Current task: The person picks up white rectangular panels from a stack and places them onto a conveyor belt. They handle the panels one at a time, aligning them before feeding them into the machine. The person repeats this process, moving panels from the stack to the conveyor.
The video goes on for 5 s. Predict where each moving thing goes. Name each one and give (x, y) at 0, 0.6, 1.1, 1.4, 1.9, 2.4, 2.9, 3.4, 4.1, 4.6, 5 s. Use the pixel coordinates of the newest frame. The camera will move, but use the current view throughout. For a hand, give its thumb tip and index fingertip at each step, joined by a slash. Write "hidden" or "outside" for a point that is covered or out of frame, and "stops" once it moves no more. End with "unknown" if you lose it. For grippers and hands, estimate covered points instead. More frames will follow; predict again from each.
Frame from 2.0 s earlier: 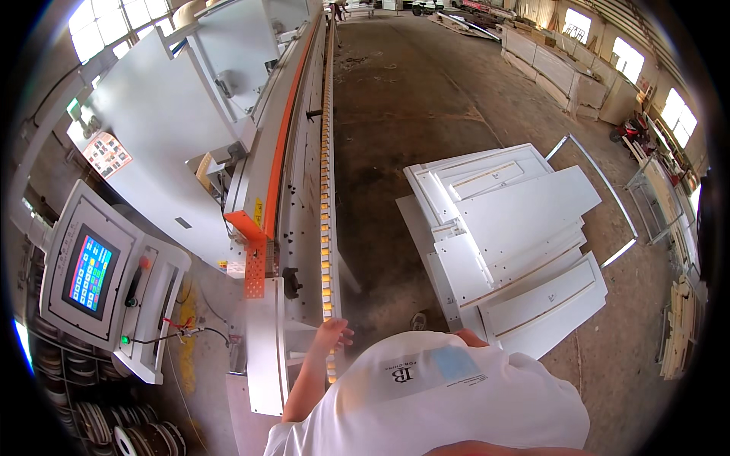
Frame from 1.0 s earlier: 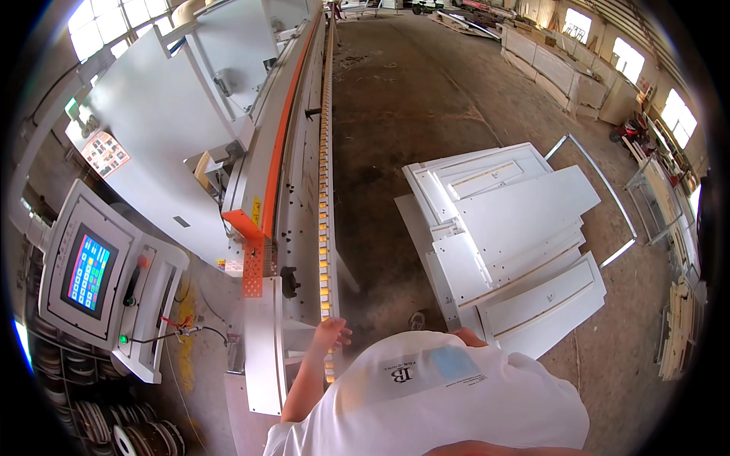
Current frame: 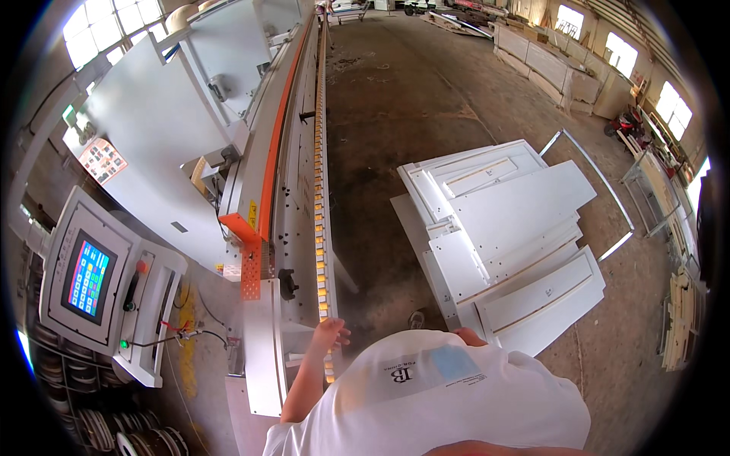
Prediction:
left hand: (342, 322)/(343, 323) (342, 321)/(343, 323) (343, 322)/(343, 323) (343, 321)/(344, 323) (342, 322)/(343, 323) (342, 322)/(343, 323) (343, 322)/(344, 323) (343, 322)/(344, 324) (343, 322)/(344, 323) (342, 322)/(344, 324) (308, 311)/(313, 312)

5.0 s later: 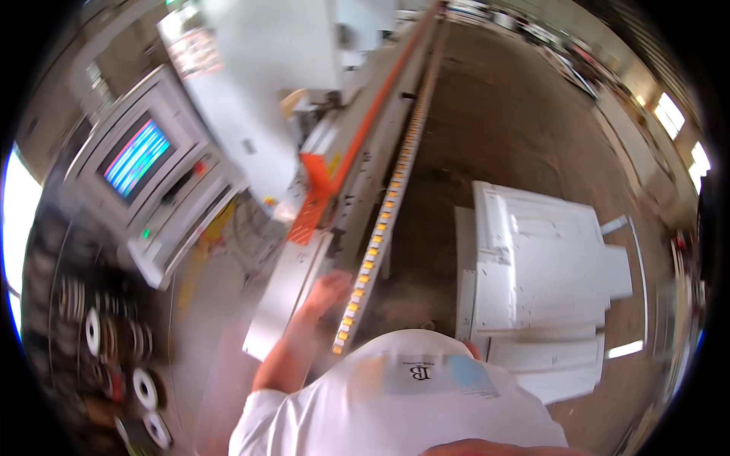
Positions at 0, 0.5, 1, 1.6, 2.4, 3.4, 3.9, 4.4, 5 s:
narrow white grooved panel: (287, 292) (287, 292) (287, 292) (281, 290) (303, 260) (354, 198) hidden hidden hidden
narrow white grooved panel: (545, 355) (545, 355) (545, 355) (545, 355) (545, 355) (545, 355) (545, 355) (551, 361) (515, 361)
left hand: (347, 277)/(351, 280) (182, 181)/(168, 172) (160, 163)/(150, 155) (291, 285)/(283, 270) (320, 275)/(309, 259) (392, 337)/(396, 331) (398, 361)/(400, 356) (437, 365)/(435, 361) (435, 342)/(431, 344)
right hand: (453, 347)/(454, 349) (446, 325)/(448, 329) (449, 329)/(451, 334) (448, 333)/(451, 338) (457, 335)/(461, 339) (464, 399)/(463, 402) (493, 379)/(482, 383) (497, 376)/(488, 380) (502, 377)/(491, 374)

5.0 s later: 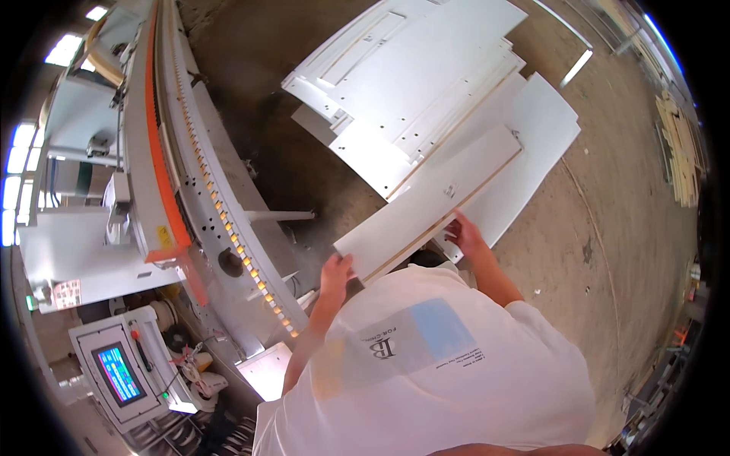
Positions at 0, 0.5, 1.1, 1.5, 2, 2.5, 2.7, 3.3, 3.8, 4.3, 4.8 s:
narrow white grooved panel: (433, 203) (362, 246) (256, 322) (245, 348) (246, 338) (236, 312) (229, 305) (197, 255) hidden hidden hidden
left hand: (349, 255)/(351, 258) (289, 311)/(297, 310) (305, 397)/(306, 398) (279, 361)/(267, 364) (260, 319)/(248, 317) (241, 288)/(228, 286) (233, 281)/(219, 278) (369, 313)/(369, 306) (368, 336)/(369, 328) (370, 334)/(367, 327) (391, 290)/(390, 284)
right hand: (456, 211)/(446, 216) (430, 206)/(428, 213) (260, 280)/(268, 284) (277, 301)/(284, 302) (445, 222)/(448, 222) (415, 241)/(419, 240) (420, 240)/(422, 240) (485, 248)/(488, 249) (483, 231)/(479, 234) (478, 242)/(478, 244) (492, 237)/(479, 245)

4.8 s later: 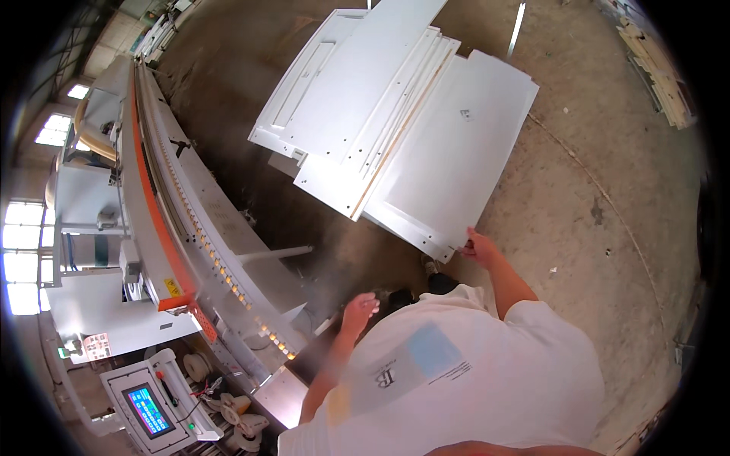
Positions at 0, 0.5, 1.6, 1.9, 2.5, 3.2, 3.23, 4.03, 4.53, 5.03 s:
wide white panel with label: (454, 148) (428, 190) (312, 291) (297, 342) (288, 372) (270, 352) (269, 349) (249, 317) (197, 258) (197, 258)
left hand: (374, 302)/(374, 296) (382, 274)/(385, 277) (334, 388)/(343, 378) (374, 413)/(376, 404) (393, 418)/(398, 409) (366, 407)/(374, 401) (363, 406)/(370, 400) (303, 361)/(314, 356) (312, 354)/(318, 355) (346, 350)/(349, 350)
right hand: (471, 227)/(462, 239) (428, 252)/(427, 261) (372, 197)/(373, 211) (309, 263)/(316, 271) (274, 316)/(289, 311) (256, 298)/(267, 294) (254, 296)/(265, 292) (326, 257)/(341, 254) (375, 223)/(385, 231) (362, 178)/(369, 183)

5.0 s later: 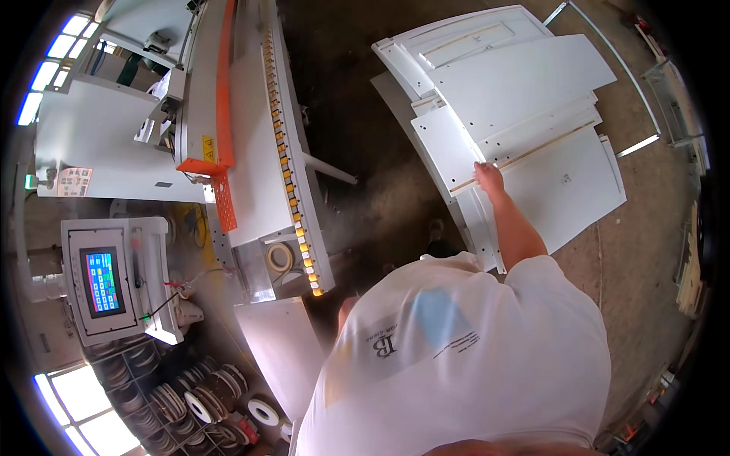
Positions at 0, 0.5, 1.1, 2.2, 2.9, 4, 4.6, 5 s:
long white panel with drilled holes: (525, 89) (513, 89) (508, 106) (470, 145) (404, 223) (308, 314) (302, 307) (295, 290)
left hand: (361, 306)/(362, 307) (368, 323)/(369, 324) (383, 254)/(385, 258) (372, 255)/(375, 253) (330, 350)/(339, 344) (377, 432)/(388, 424) (375, 428)/(384, 420) (366, 408)/(377, 404)
right hand: (474, 164)/(474, 171) (468, 140)/(473, 128) (469, 184)/(475, 174) (531, 170)/(519, 175) (486, 177)/(476, 179) (330, 286)/(347, 287) (322, 272)/(339, 275) (308, 235)/(325, 238)

